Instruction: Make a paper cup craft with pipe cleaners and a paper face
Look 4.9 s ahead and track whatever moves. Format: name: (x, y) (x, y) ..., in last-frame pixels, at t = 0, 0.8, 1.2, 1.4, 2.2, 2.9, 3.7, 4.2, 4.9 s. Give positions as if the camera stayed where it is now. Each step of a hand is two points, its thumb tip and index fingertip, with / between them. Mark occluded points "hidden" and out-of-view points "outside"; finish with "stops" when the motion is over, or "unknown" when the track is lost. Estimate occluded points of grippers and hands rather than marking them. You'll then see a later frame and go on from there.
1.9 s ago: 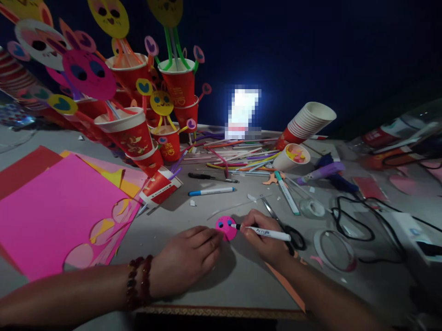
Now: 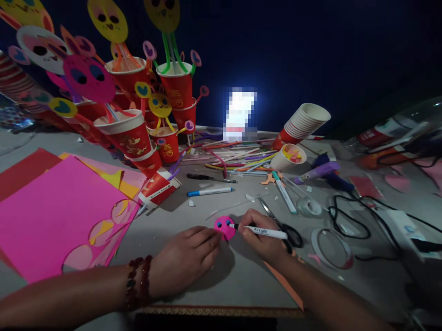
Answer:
white acrylic marker: (263, 232) (263, 231) (264, 230) (264, 229) (262, 231) (264, 230) (268, 227) (272, 225) (277, 271)
left hand: (213, 258)/(220, 249) (213, 258)/(220, 249) (213, 260)/(219, 250) (213, 259)/(219, 250) (214, 259)/(219, 249) (214, 258)/(219, 249) (212, 260)/(220, 249) (214, 256)/(220, 250) (227, 271)/(223, 272)
right hand: (243, 226)/(245, 234) (244, 226)/(246, 233) (245, 224)/(246, 232) (246, 223)/(246, 231) (243, 226)/(245, 233) (246, 224)/(247, 231) (247, 221)/(250, 226) (251, 217)/(255, 220) (260, 287)/(265, 292)

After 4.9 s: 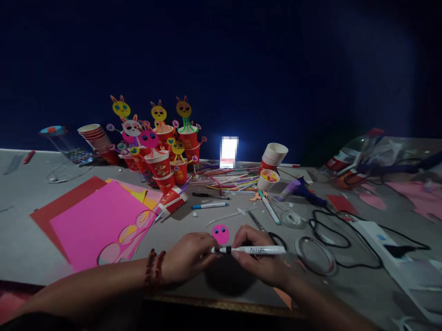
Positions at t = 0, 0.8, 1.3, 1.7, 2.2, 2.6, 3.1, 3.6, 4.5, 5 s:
white acrylic marker: (253, 250) outside outside outside (267, 270) (256, 217) stops
left hand: (219, 252)/(216, 256) (223, 271)/(225, 289) (228, 286)/(230, 305) (230, 305)/(231, 302) (208, 246)/(215, 244) (207, 240)/(207, 246) (197, 238)/(199, 242) (201, 233)/(203, 232) (204, 220)/(201, 221) (201, 216)/(201, 217)
right hand: (236, 249)/(238, 251) (237, 329)/outside outside (239, 309)/(241, 317) (261, 229)/(250, 227) (263, 209)/(248, 203) (273, 212)/(269, 205) (270, 210)/(268, 204) (243, 229)/(235, 222) (246, 232)/(238, 224)

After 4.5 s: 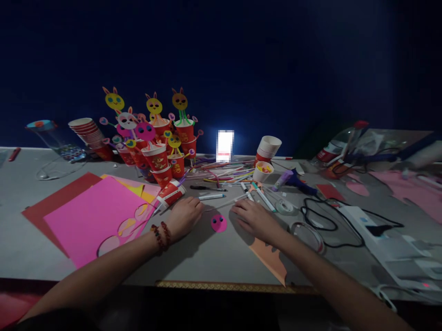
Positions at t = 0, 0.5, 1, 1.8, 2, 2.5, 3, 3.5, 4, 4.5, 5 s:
white marker with blue cap: (210, 197) (210, 197) (211, 196) (233, 210) (232, 215) (241, 226) (244, 235) (237, 232) (213, 194) stops
left hand: (203, 210)/(200, 212) (199, 207)/(200, 208) (200, 200)/(203, 201) (216, 215)/(217, 213) (216, 220)/(214, 220) (220, 231)/(219, 232) (227, 247)/(223, 244) (217, 236)/(216, 239) (206, 202)/(210, 198) (209, 224)/(212, 222) (207, 208)/(210, 208)
right hand: (240, 218)/(232, 212) (243, 220)/(235, 213) (241, 220)/(234, 213) (229, 207)/(225, 209) (226, 212)/(225, 216) (224, 223)/(226, 229) (223, 233)/(231, 242) (225, 227)/(223, 232) (238, 206)/(234, 205) (227, 217)/(225, 219) (223, 223)/(222, 213)

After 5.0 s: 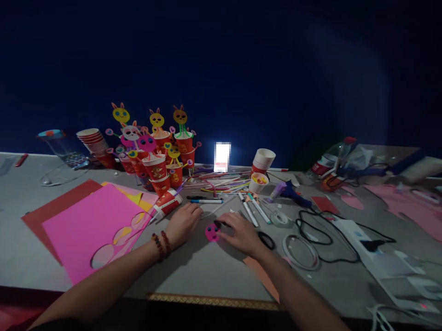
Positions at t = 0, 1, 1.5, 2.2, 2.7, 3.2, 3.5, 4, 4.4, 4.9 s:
round pink paper face: (213, 233) (214, 226) (207, 221) stops
peach paper scrap: (261, 275) (261, 275) (269, 273) (229, 250) stops
thin black pen: (204, 198) (204, 198) (204, 198) (204, 198) (204, 198) (201, 197) (206, 191) (251, 239) (255, 280) (333, 257)
left hand: (202, 217)/(205, 217) (214, 234)/(226, 221) (251, 302)/(265, 274) (220, 286)/(228, 258) (220, 283)/(226, 258) (220, 285)/(228, 259) (205, 234)/(211, 220) (221, 243)/(223, 238) (222, 290)/(227, 284) (191, 254)/(195, 258)
right hand: (217, 233)/(216, 223) (269, 267)/(257, 251) (268, 253)/(255, 244) (269, 229)/(262, 221) (229, 205)/(226, 205) (204, 196)/(204, 195) (208, 197)/(207, 194) (229, 227)/(232, 237) (236, 272)/(233, 284) (320, 248)/(318, 251)

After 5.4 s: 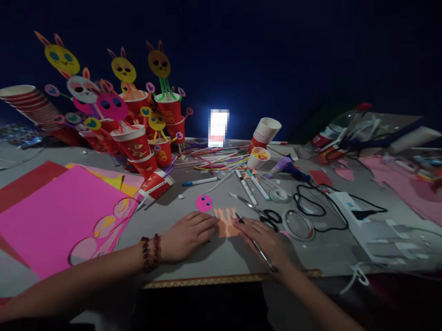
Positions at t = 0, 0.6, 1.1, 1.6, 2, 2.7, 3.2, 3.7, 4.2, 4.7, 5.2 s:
thin black pen: (256, 244) (256, 235) (254, 235) (252, 235) (252, 234) (252, 236) (254, 237) (255, 237) (253, 233) stops
left hand: (208, 237)/(219, 231) (212, 244)/(227, 237) stops
right hand: (242, 231)/(232, 226) (237, 231)/(236, 231) (235, 230)/(234, 233) (234, 229)/(231, 232) (233, 228)/(231, 231) (234, 231)/(233, 236) (237, 233)/(238, 240) (239, 234)/(240, 241) (236, 227)/(235, 232) stops

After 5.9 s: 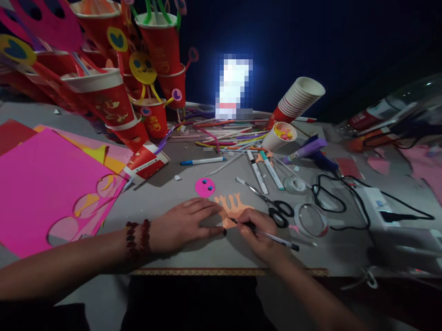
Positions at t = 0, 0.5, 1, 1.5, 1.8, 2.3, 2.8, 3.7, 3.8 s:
right hand: (242, 223)/(241, 229) (244, 225)/(244, 234) (245, 228)/(244, 236) (244, 230)/(244, 239) (247, 223)/(247, 227) (247, 220)/(247, 225) (246, 219)/(246, 224) (246, 222)/(247, 229) (246, 222)/(248, 229)

